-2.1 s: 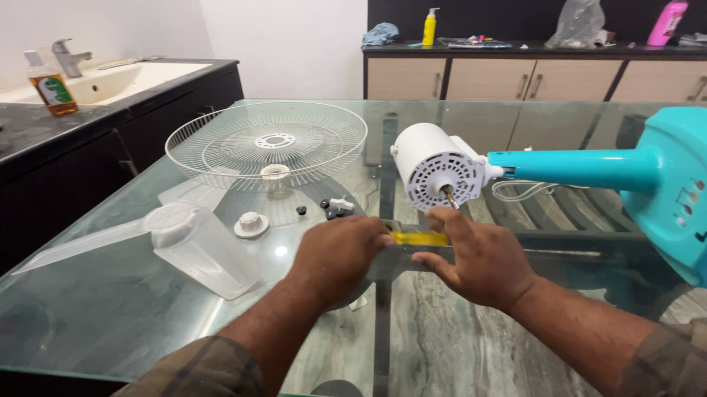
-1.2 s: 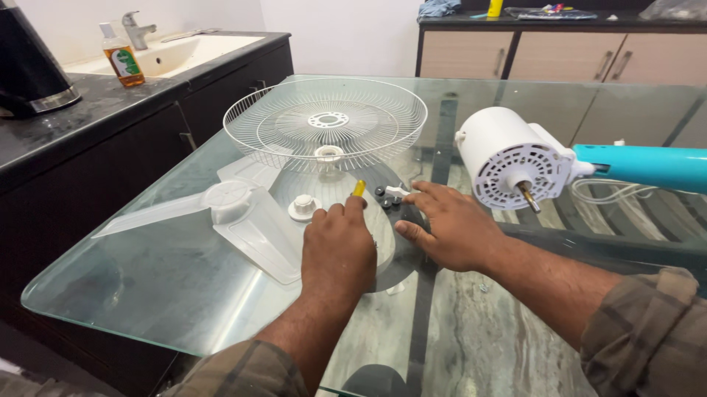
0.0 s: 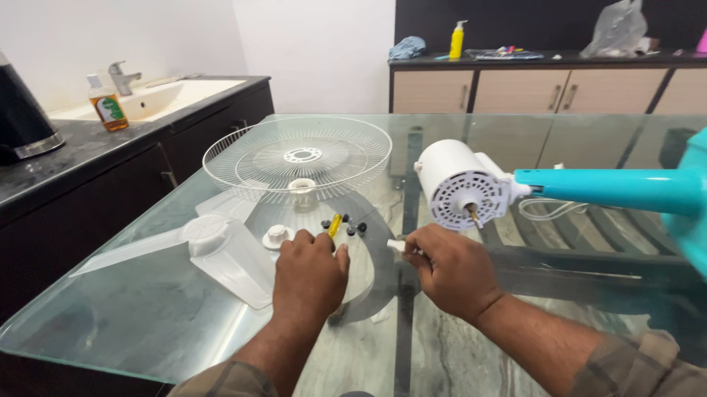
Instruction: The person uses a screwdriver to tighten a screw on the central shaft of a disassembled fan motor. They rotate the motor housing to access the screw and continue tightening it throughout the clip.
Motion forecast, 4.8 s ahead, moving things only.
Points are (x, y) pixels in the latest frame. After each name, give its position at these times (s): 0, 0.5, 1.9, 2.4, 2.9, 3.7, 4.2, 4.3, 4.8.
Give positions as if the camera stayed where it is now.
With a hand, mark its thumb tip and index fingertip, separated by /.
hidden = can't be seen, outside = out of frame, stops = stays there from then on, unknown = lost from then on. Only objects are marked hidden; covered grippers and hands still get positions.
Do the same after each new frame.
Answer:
yellow screwdriver: (333, 229) (364, 236) stops
white wing bolt: (398, 245) (480, 256) (626, 244) outside outside outside (577, 167) (570, 168) (550, 165)
teal fan stand with white motor: (597, 187) (597, 187) (597, 187) (617, 181) (634, 177) (637, 183) (659, 181) (657, 179) (670, 179)
left hand: (345, 250)/(328, 250) (358, 248)/(339, 248) (492, 248)/(442, 182) (483, 223)/(426, 155) (481, 233)/(429, 165) (485, 235)/(429, 177) (468, 231)/(428, 189) (466, 234)/(426, 191) (493, 255)/(489, 176)
right hand: (409, 257)/(411, 250) (484, 265)/(486, 249) (581, 252)/(618, 232) outside outside outside (568, 177)/(572, 161) (565, 180)/(581, 150) (559, 180)/(553, 160)

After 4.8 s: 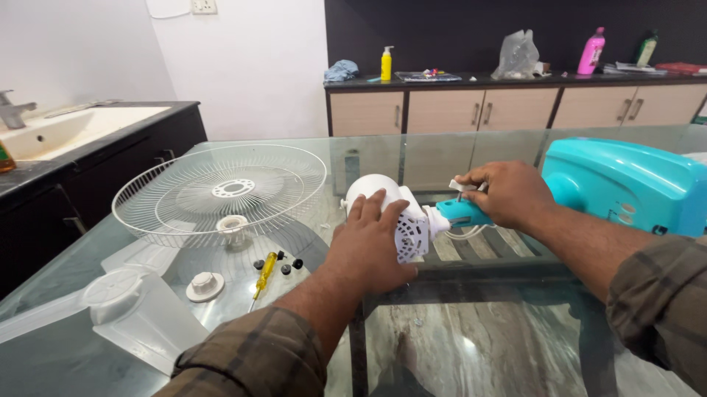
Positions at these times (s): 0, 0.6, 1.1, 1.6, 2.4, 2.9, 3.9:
right hand: (464, 198)/(459, 181) (466, 204)/(465, 189) (464, 211)/(473, 200) (467, 212)/(481, 189) (467, 212)/(482, 183) (466, 214)/(448, 168) (468, 212)/(474, 185)

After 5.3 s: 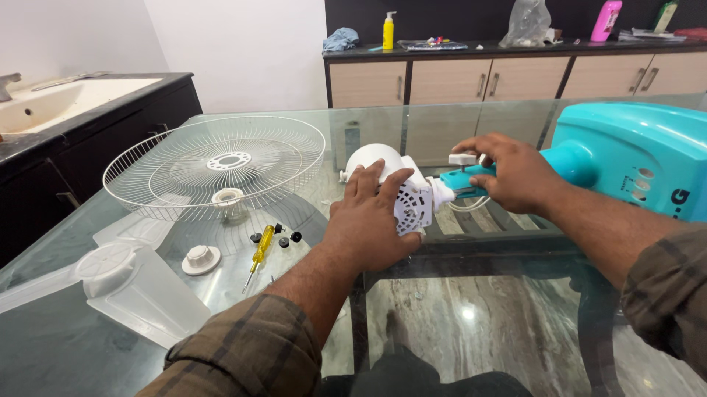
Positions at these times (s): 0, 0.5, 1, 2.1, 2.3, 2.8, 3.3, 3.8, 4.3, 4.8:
right hand: (473, 183)/(458, 152) (478, 186)/(480, 128) (471, 166)/(466, 139) (482, 184)/(470, 155) (479, 182)/(469, 148) (480, 184)/(464, 143) (483, 182)/(465, 136) (477, 190)/(475, 172) (475, 187)/(479, 156) (467, 190)/(473, 167)

